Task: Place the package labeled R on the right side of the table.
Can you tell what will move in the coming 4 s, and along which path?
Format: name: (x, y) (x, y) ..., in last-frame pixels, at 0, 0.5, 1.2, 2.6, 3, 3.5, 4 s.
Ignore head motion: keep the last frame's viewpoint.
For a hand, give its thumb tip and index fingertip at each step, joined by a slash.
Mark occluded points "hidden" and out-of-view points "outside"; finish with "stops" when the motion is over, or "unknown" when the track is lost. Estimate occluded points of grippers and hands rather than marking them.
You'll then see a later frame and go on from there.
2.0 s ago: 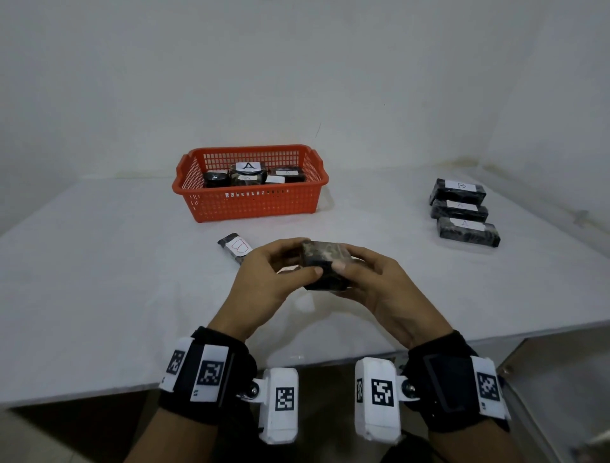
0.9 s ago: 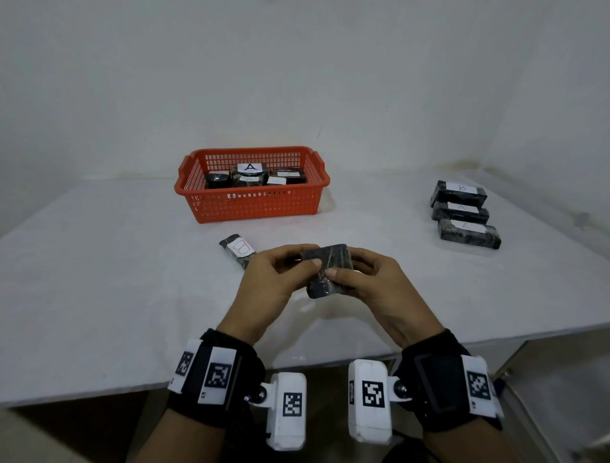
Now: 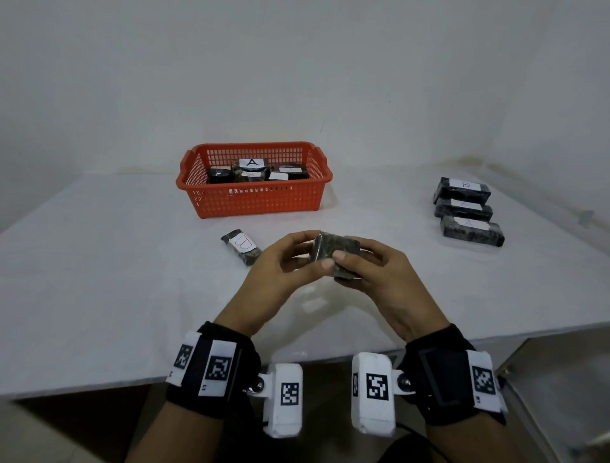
chunky dark package with white A label: (335, 255) (331, 255) (332, 260) (349, 257) (407, 251) (475, 249) (491, 250)
left hand: (328, 262)/(323, 234) (318, 253)/(319, 240) (321, 276)/(316, 235) (332, 246)/(347, 250) (381, 236)/(391, 224) (464, 237)/(470, 241) (483, 232)/(470, 242)
right hand: (340, 255)/(339, 241) (337, 264)/(333, 246) (349, 248)/(334, 252) (357, 263)/(362, 240) (419, 247)/(416, 230) (488, 239)/(479, 243) (499, 239)/(502, 247)

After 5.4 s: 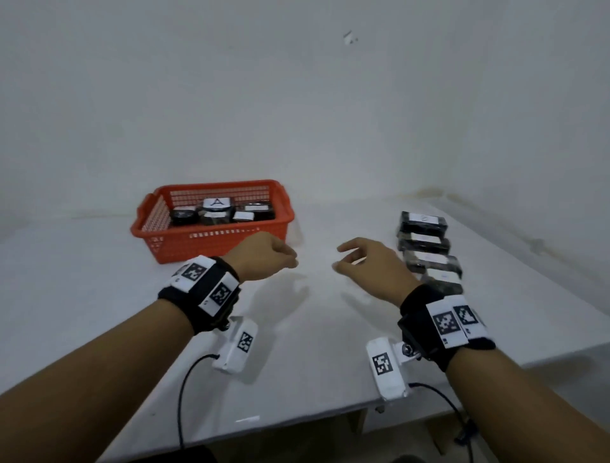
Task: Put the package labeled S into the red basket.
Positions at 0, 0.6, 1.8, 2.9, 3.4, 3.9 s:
slim dark package with red-lettered white label: hidden (197, 293) (238, 266) (239, 273) (235, 277) (237, 279)
left hand: (294, 260)/(294, 256) (178, 309)/(197, 278) (217, 270)/(226, 263) (222, 279)/(230, 270) (221, 295)/(224, 265) (217, 277)/(225, 271)
right hand: (330, 264)/(335, 251) (194, 312)/(215, 293) (232, 272)/(233, 269) (234, 276)/(240, 276) (243, 273)/(242, 276) (243, 283)/(246, 278)

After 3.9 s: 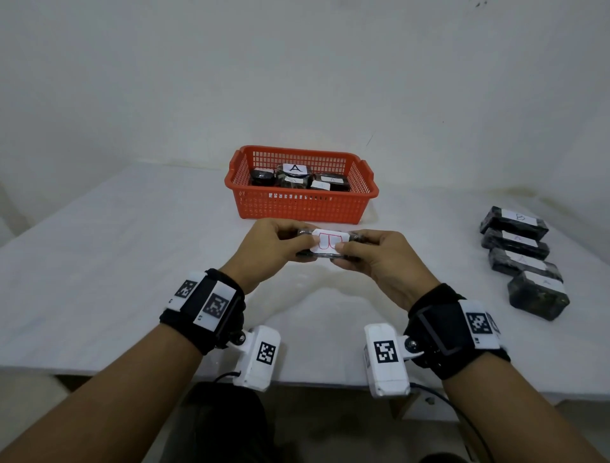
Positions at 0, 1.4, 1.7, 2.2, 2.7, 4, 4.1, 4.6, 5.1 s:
slim dark package with red-lettered white label: (330, 242) (329, 250) (331, 249) (332, 251) (337, 252) (333, 244) (334, 244) (337, 243) (339, 257)
left hand: (314, 236)/(319, 233) (320, 245)/(322, 242) (316, 243)/(319, 239) (323, 255)/(324, 236) (323, 248)/(324, 236) (316, 248)/(320, 235) (316, 251)/(321, 237) (332, 260)/(330, 246) (336, 243)/(341, 250)
right hand: (337, 247)/(337, 243) (337, 248)/(335, 246) (342, 245)/(338, 243) (334, 253)/(339, 245) (349, 249)/(346, 248) (359, 234)/(345, 242) (368, 231)/(349, 239) (353, 234)/(330, 243) (342, 257)/(333, 248)

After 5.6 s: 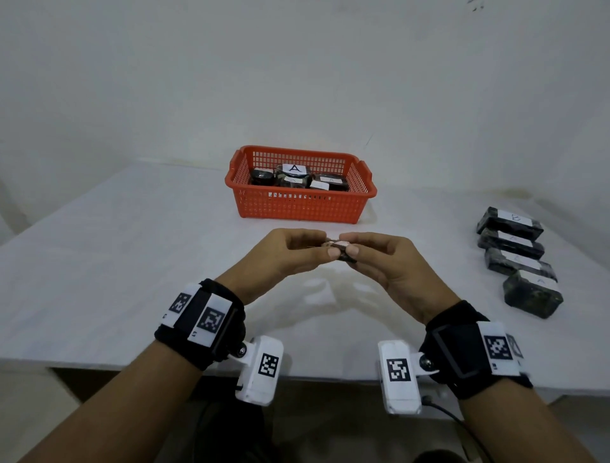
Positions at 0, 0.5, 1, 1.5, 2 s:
left hand: (338, 252)/(330, 235) (334, 272)/(324, 228) (324, 252)/(327, 234) (332, 247)/(337, 232) (340, 237)/(346, 249)
right hand: (348, 248)/(341, 240) (345, 252)/(339, 239) (348, 243)/(348, 235) (353, 236)/(337, 242) (352, 238)/(337, 239)

